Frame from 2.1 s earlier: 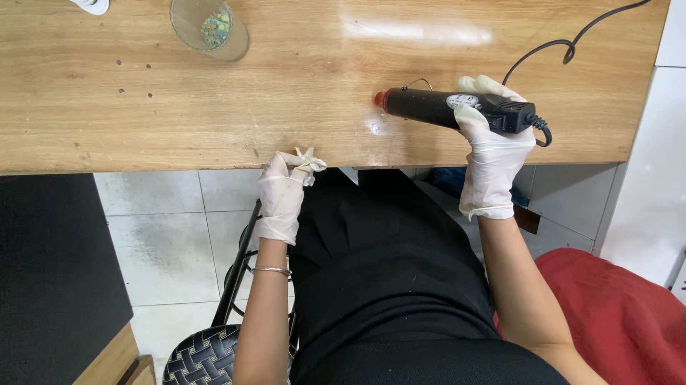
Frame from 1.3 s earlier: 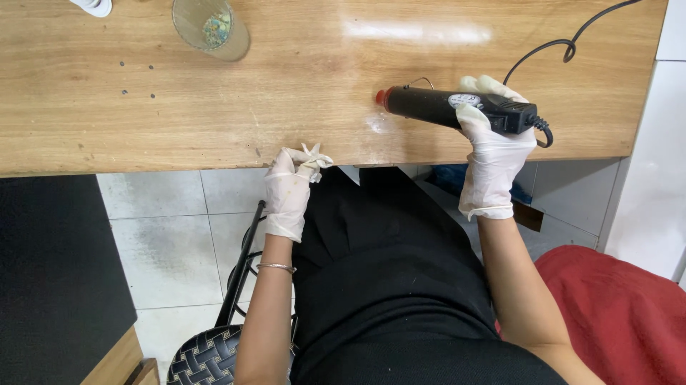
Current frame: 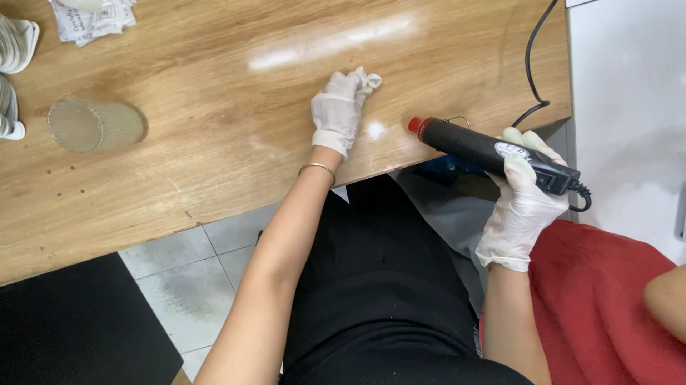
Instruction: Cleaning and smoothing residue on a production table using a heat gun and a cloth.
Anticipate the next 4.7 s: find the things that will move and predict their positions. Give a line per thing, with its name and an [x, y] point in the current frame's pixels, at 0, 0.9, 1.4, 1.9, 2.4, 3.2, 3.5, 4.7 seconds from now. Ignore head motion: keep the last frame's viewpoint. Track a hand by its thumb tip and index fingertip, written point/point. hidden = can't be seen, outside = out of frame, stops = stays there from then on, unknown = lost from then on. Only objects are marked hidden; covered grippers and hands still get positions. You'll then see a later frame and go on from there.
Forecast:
black heat gun with red nozzle: [493, 154] [528, 130] [499, 162] [440, 199] [388, 227] [335, 267] [337, 271] [381, 274]
crumpled white cloth: [367, 82] [369, 83] [333, 204] [245, 258] [222, 292] [213, 316] [214, 319] [248, 292]
left hand: [366, 85]/[360, 83] [375, 94]/[363, 104] [341, 204]/[334, 213] [248, 262]/[244, 262] [224, 294]/[221, 297] [215, 317]/[213, 320] [215, 321]/[214, 322] [250, 293]/[246, 295]
right hand: [511, 157]/[533, 137] [546, 130]/[570, 106] [510, 160]/[535, 138] [448, 199]/[473, 180] [388, 225]/[413, 205] [330, 267]/[351, 249] [331, 273]/[353, 252] [376, 275]/[396, 256]

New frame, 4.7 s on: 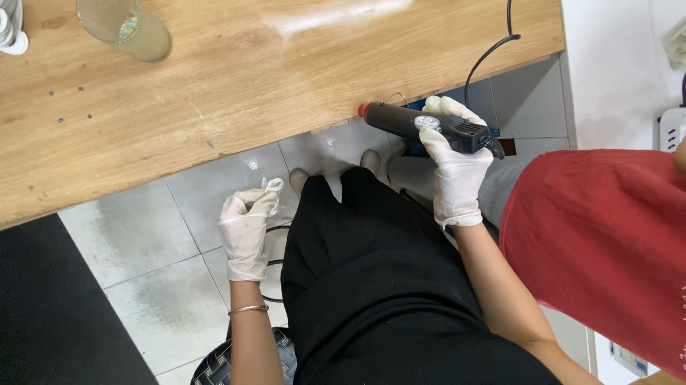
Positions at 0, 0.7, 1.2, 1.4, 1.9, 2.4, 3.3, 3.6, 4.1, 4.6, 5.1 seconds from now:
black heat gun with red nozzle: [426, 125] [480, 112] [500, 106] [502, 103] [478, 97] [441, 104] [366, 67] [365, 63] [369, 46] [375, 39] [435, 48]
crumpled white cloth: [270, 194] [287, 185] [292, 184] [294, 185] [288, 186] [272, 192] [239, 202] [235, 200] [255, 182] [259, 166] [304, 52]
left hand: [272, 194]/[267, 199] [289, 187]/[285, 189] [294, 187]/[288, 190] [296, 188]/[291, 190] [289, 188]/[284, 191] [273, 195]/[267, 198] [240, 205]/[235, 209] [241, 199]/[236, 196] [261, 183]/[255, 179] [257, 166]/[258, 167] [291, 43]/[297, 57]
right hand: [421, 126]/[442, 99] [483, 112]/[509, 91] [501, 105]/[529, 86] [506, 101]/[533, 83] [480, 95]/[507, 74] [438, 104]/[464, 81] [361, 68]/[385, 37] [360, 63]/[382, 33] [367, 46]/[386, 16] [374, 37]/[392, 9] [451, 44]/[465, 18]

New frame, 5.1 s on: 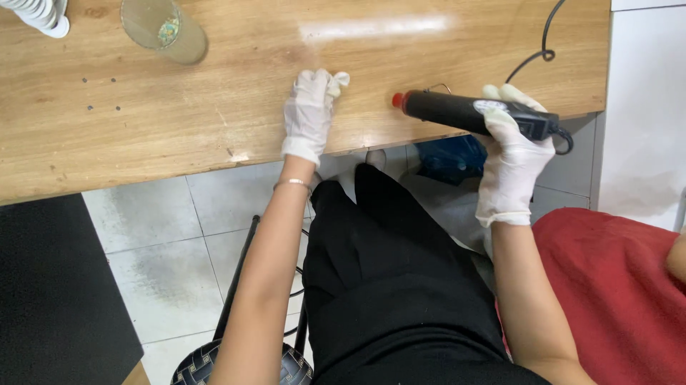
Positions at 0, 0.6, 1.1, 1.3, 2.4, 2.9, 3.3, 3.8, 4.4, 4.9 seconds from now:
black heat gun with red nozzle: [475, 114] [561, 105] [574, 103] [578, 102] [617, 132] [545, 85] [497, 74] [389, 123] [329, 141] [292, 164]
crumpled white cloth: [338, 82] outside outside [429, 90] [369, 16] [310, 77] [329, 6] [306, 156] [162, 120] [160, 134]
left hand: [326, 73]/[330, 86] [354, 14]/outside [381, 17]/outside [426, 94]/[424, 91] [374, 26]/[372, 26] [320, 71]/[313, 72] [329, 1]/outside [310, 158]/[303, 153] [156, 115]/[152, 122] [152, 126]/[152, 136]
right hand: [493, 115]/[513, 90] [591, 107]/[607, 89] [605, 109]/[618, 90] [608, 107]/[621, 89] [645, 136]/[665, 119] [571, 86]/[589, 53] [522, 78]/[551, 56] [394, 130]/[428, 108] [324, 150]/[355, 127] [280, 175]/[304, 145]

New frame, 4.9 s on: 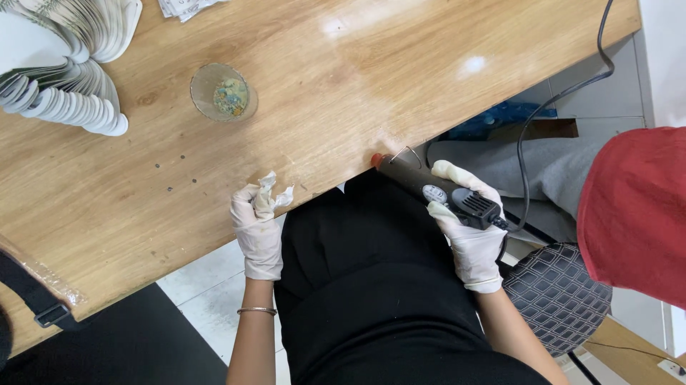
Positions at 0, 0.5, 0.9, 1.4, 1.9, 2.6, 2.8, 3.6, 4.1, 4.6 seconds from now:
black heat gun with red nozzle: [434, 189] [414, 199] [407, 209] [390, 193] [383, 205] [387, 201] [407, 195] [376, 177] [368, 181] [427, 147]
crumpled white cloth: [271, 194] [277, 196] [268, 204] [266, 211] [245, 211] [232, 211] [231, 212] [230, 217] [218, 213] [268, 203]
left hand: [265, 189]/[263, 198] [276, 186]/[274, 191] [266, 204]/[264, 198] [274, 217]/[260, 211] [251, 218]/[240, 218] [237, 217]/[228, 215] [236, 218]/[227, 218] [232, 223]/[227, 219] [222, 219]/[214, 217] [269, 207]/[262, 207]
right hand: [426, 202]/[440, 169] [403, 216]/[418, 177] [399, 227]/[414, 189] [382, 210]/[407, 175] [373, 218]/[395, 183] [377, 212]/[408, 183] [396, 200]/[430, 175] [368, 186]/[398, 160] [362, 187]/[390, 160] [421, 154]/[452, 128]

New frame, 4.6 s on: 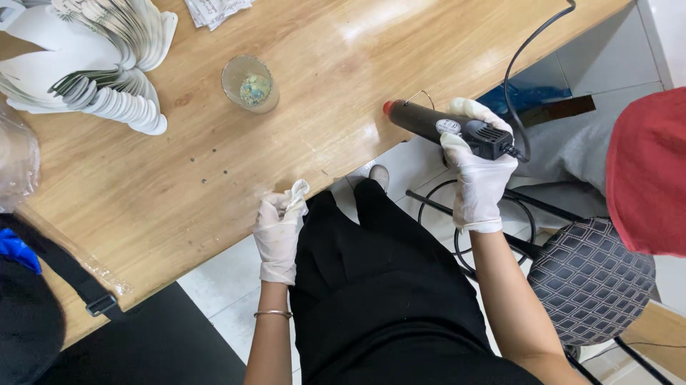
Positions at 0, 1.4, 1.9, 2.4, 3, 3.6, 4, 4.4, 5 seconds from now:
black heat gun with red nozzle: [448, 127] [573, 104] [533, 104] [421, 111] [367, 134] [371, 125] [383, 111] [401, 100] [406, 74]
crumpled white cloth: [296, 197] [391, 122] [386, 130] [282, 183] [224, 200] [211, 208] [211, 212] stops
left hand: [298, 200]/[291, 201] [388, 137]/[390, 118] [378, 136]/[384, 116] [284, 185]/[279, 182] [218, 197]/[219, 196] [201, 204]/[208, 204] [202, 206]/[208, 206] stops
right hand: [442, 134]/[470, 108] [578, 114]/[606, 82] [542, 115]/[567, 80] [425, 115]/[437, 86] [367, 141]/[381, 112] [371, 131]/[391, 104] [382, 115]/[404, 88] [397, 100]/[421, 76] [403, 75]/[424, 50]

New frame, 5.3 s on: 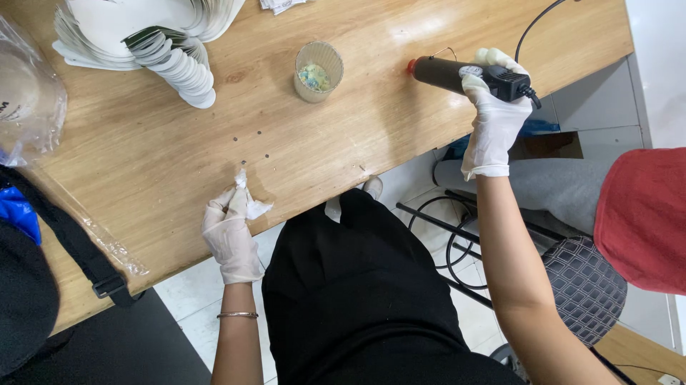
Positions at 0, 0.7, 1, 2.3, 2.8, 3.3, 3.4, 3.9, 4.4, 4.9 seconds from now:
black heat gun with red nozzle: [469, 77] [462, 75] [458, 80] [446, 97] [444, 98] [470, 89] [475, 88] [487, 78] [547, 76] [604, 36]
crumpled white cloth: [248, 198] [249, 196] [248, 192] [251, 194] [253, 195] [255, 195] [256, 194] [337, 159] [398, 61] [412, 46]
left hand: [240, 190]/[242, 192] [241, 189]/[243, 191] [241, 188]/[244, 185] [244, 187]/[247, 189] [247, 186]/[249, 186] [248, 188]/[250, 188] [249, 187]/[251, 188] [335, 161]/[331, 156] [397, 55]/[399, 69] [407, 41]/[405, 33]
right hand: [466, 77]/[493, 55] [458, 73]/[482, 51] [453, 78]/[475, 56] [444, 100]/[466, 73] [444, 102]/[464, 76] [469, 88]/[494, 65] [474, 83]/[501, 65] [487, 76]/[513, 55] [552, 80]/[575, 54] [617, 41]/[632, 13]

